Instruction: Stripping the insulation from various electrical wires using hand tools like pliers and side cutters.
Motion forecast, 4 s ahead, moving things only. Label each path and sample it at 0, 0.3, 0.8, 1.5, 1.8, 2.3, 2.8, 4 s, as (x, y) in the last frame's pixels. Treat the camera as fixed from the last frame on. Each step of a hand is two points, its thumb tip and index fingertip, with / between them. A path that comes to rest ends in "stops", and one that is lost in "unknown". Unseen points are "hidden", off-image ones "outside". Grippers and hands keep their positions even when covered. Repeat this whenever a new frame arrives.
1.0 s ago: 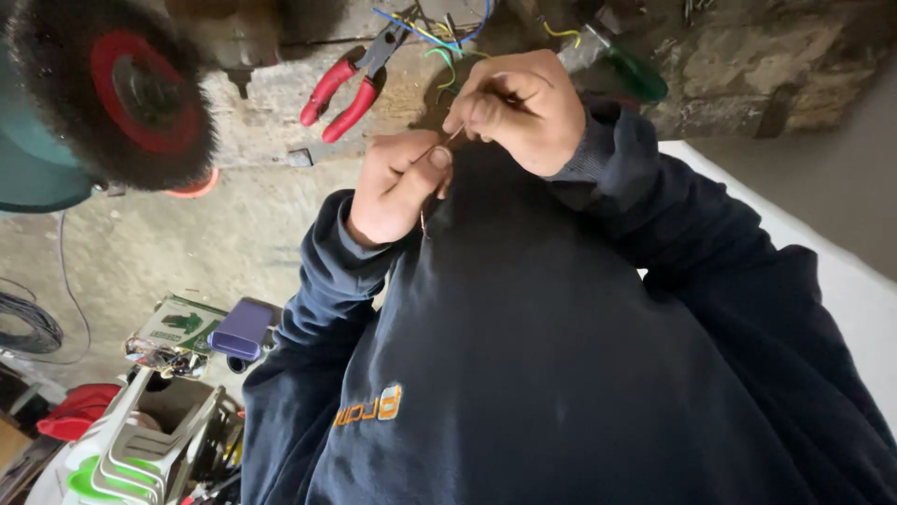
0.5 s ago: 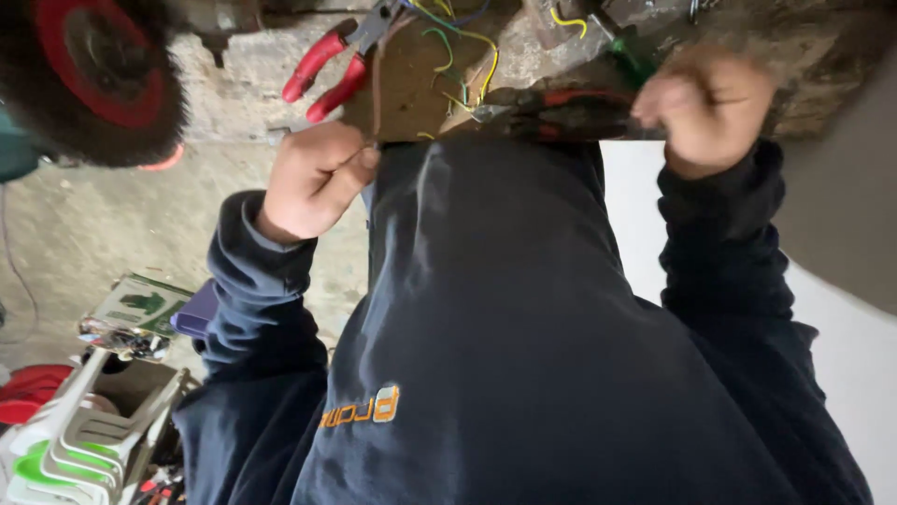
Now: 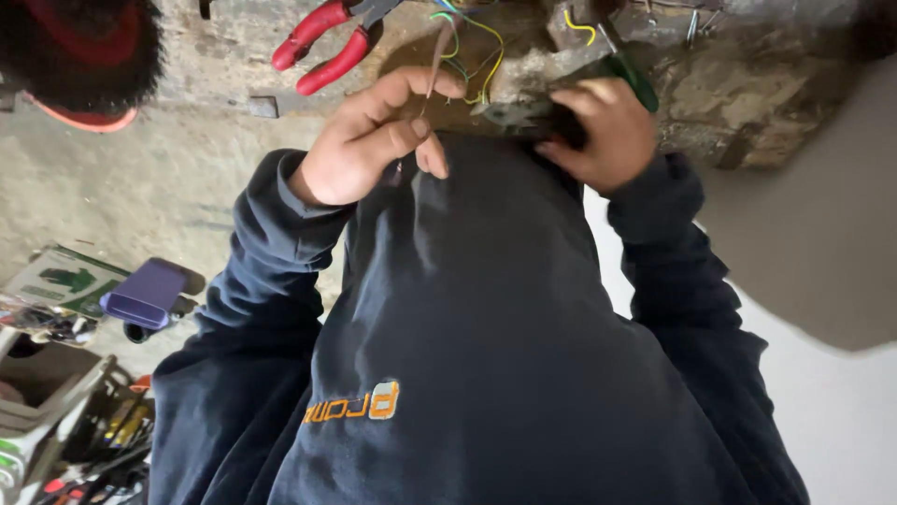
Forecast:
brown insulated wire: (428, 93) (452, 68) (517, 125) (518, 114) (512, 109) (524, 122) (536, 181) (542, 183)
red and black side cutters: (549, 122) (590, 110) (524, 138) (523, 135) (529, 133) (528, 143) (532, 135) (524, 145)
left hand: (419, 122)/(451, 89) (430, 103)/(447, 120) (453, 147)/(490, 139) (461, 144)/(492, 128) (465, 147)/(499, 128) (474, 150)/(497, 142) (489, 182)/(494, 198) (494, 192)/(493, 185)
right hand: (550, 147)/(558, 94) (557, 160)/(557, 138) (523, 167)/(504, 109) (522, 156)/(500, 115) (522, 155)/(511, 91) (521, 149)/(515, 108) (496, 121)/(531, 81) (487, 162)/(517, 104)

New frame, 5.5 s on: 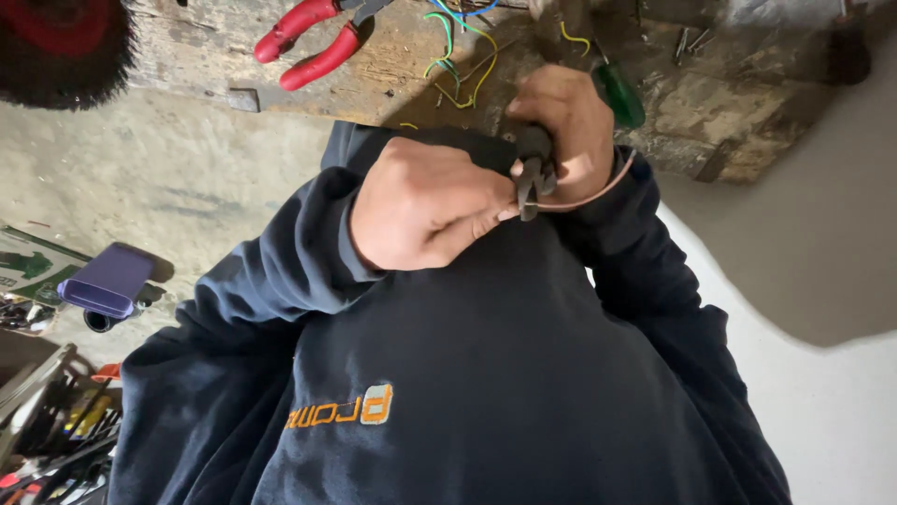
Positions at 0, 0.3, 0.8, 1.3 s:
brown insulated wire: (561, 208) (571, 212) (594, 144) (619, 66)
red and black side cutters: (534, 161) (537, 168) (626, 106) (610, 102)
red-handled pliers: (322, 34) (322, 34) (335, 33) (341, 77)
left hand: (508, 215)/(509, 208) (512, 218)/(513, 210) (343, 77)/outside (340, 110)/(326, 77)
right hand: (495, 160)/(519, 109) (508, 152)/(524, 123) (550, 141)/(572, 113) (572, 131)/(582, 98)

